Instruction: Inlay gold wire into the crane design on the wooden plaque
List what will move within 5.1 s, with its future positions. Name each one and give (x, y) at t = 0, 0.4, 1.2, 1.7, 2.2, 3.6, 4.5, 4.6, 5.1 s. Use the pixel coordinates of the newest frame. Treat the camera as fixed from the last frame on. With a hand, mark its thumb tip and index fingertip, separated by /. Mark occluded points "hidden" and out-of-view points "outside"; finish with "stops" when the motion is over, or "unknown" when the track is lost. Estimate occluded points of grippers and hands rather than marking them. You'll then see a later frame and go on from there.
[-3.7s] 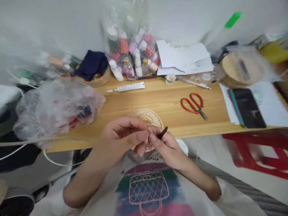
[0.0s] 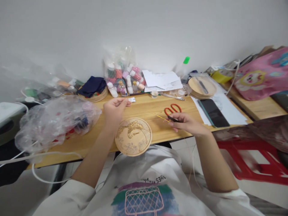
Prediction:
round wooden plaque with crane design: (134, 136) (134, 136) (134, 136) (134, 136) (134, 136) (136, 137) (142, 125) stops
black tweezers: (175, 119) (182, 119) (201, 107) (166, 120) (165, 124) (156, 123) (147, 118) stops
thin gold wire: (163, 119) (166, 116) (154, 112) (158, 121) (156, 123) (153, 123) (146, 119) stops
left hand: (128, 99)/(128, 101) (116, 101)/(117, 100) (124, 105)/(125, 106) (151, 113)/(149, 115) (149, 116)/(149, 120) (128, 119)/(126, 123) (125, 124)/(126, 124) (125, 124)/(127, 121) (126, 126)/(130, 120)
right hand: (167, 125)/(166, 124) (175, 124)/(171, 122) (191, 108)/(185, 111) (153, 123)/(155, 118) (153, 123)/(155, 126) (148, 123)/(149, 125) (140, 120)/(142, 124) (140, 120)/(142, 123) (139, 120)/(140, 122)

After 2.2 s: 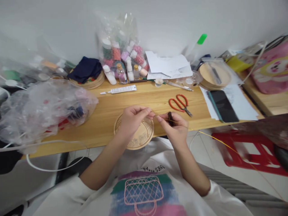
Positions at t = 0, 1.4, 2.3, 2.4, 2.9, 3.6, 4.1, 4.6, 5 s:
round wooden plaque with crane design: (136, 130) (136, 127) (141, 115) stops
black tweezers: (171, 119) (159, 116) (149, 110) stops
thin gold wire: (160, 117) (156, 116) (148, 111) (148, 111) (146, 110) (147, 111) (147, 112) (147, 113) (148, 111)
left hand: (153, 108)/(152, 113) (128, 110)/(126, 114) (124, 116)/(125, 116) (125, 115)/(127, 112) (125, 117)/(130, 112) stops
right hand: (156, 117)/(159, 119) (150, 115)/(151, 118) (142, 112)/(144, 116) (142, 112)/(144, 116) (141, 111)/(141, 114) (140, 112)/(141, 115) (140, 113)/(141, 116) (140, 115)/(141, 118) (140, 112)/(141, 115)

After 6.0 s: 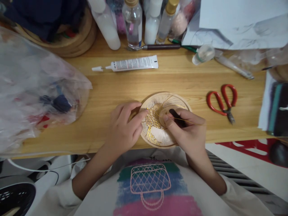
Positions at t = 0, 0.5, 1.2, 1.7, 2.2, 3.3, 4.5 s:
black tweezers: (178, 118) (178, 116) (183, 114) (186, 109) (185, 111) (183, 110) (183, 109)
thin gold wire: (177, 118) (178, 117) (182, 115) (186, 111) (186, 113) (181, 110) (182, 110)
left hand: (138, 119)/(147, 113) (137, 119)/(148, 112) (140, 120)/(146, 110) (135, 154)/(140, 137) (73, 121)/(91, 109) (141, 120)/(152, 111) (142, 119)/(147, 107)
right hand: (165, 117)/(165, 123) (165, 115)/(165, 122) (168, 113)/(169, 119) (172, 109)/(173, 115) (171, 111)/(172, 115) (169, 107)/(171, 114) (169, 107)/(172, 114)

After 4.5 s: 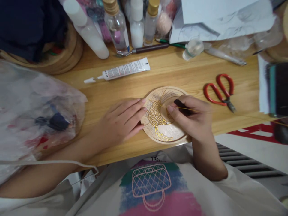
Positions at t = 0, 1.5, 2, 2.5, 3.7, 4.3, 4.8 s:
black tweezers: (183, 107) (182, 107) (182, 107) (182, 107) (179, 110) (177, 114) (178, 115)
thin gold wire: (181, 108) (181, 108) (181, 108) (180, 108) (178, 112) (176, 115) (177, 115)
left hand: (143, 123)/(146, 111) (141, 124)/(148, 114) (143, 124)/(148, 112) (145, 128)/(150, 114) (148, 129)/(142, 114) (145, 126)/(143, 112) (145, 125)/(143, 112)
right hand: (168, 107)/(172, 114) (168, 107)/(172, 114) (168, 106)/(172, 114) (167, 107)/(172, 115) (166, 112)/(168, 118) (165, 115)/(168, 122) (165, 115)/(170, 122)

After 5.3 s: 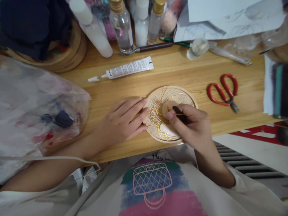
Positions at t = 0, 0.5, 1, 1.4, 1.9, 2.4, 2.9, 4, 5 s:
black tweezers: (180, 115) (179, 117) (178, 121) (179, 116) (179, 116) (179, 116) (178, 116) (179, 115) (212, 82)
thin gold wire: (180, 115) (178, 117) (177, 119) (178, 115) (179, 115) (178, 115) (178, 115) (179, 114) (219, 118)
red-handled scissors: (224, 93) (224, 93) (224, 93) (224, 93) (224, 93) (224, 93) (224, 93) (224, 93) (227, 87)
left hand: (147, 124)/(148, 111) (147, 123)/(147, 111) (146, 124)/(148, 112) (147, 123)/(147, 111) (145, 123)/(148, 112) (146, 122)/(147, 111) (145, 123)/(148, 111) (146, 125)/(148, 112) (150, 133)/(148, 113)
right hand: (168, 115)/(172, 122) (166, 117)/(171, 123) (166, 119)/(169, 125) (167, 114)/(175, 123) (167, 115)/(175, 124) (167, 115)/(173, 124) (166, 114)/(172, 123) (167, 114)/(173, 123) (206, 86)/(199, 79)

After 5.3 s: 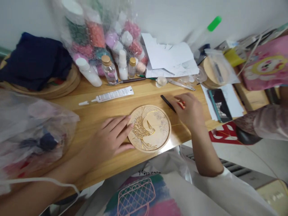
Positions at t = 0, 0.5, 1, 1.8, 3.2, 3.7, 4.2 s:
round wooden plaque with crane design: (149, 128) (149, 128) (149, 128) (145, 126) (137, 127) (134, 128) (134, 128)
red-handled scissors: (181, 104) (186, 105) (173, 107) (128, 114) (131, 124) stops
right hand: (173, 102)/(172, 100) (180, 104)/(189, 105) unknown

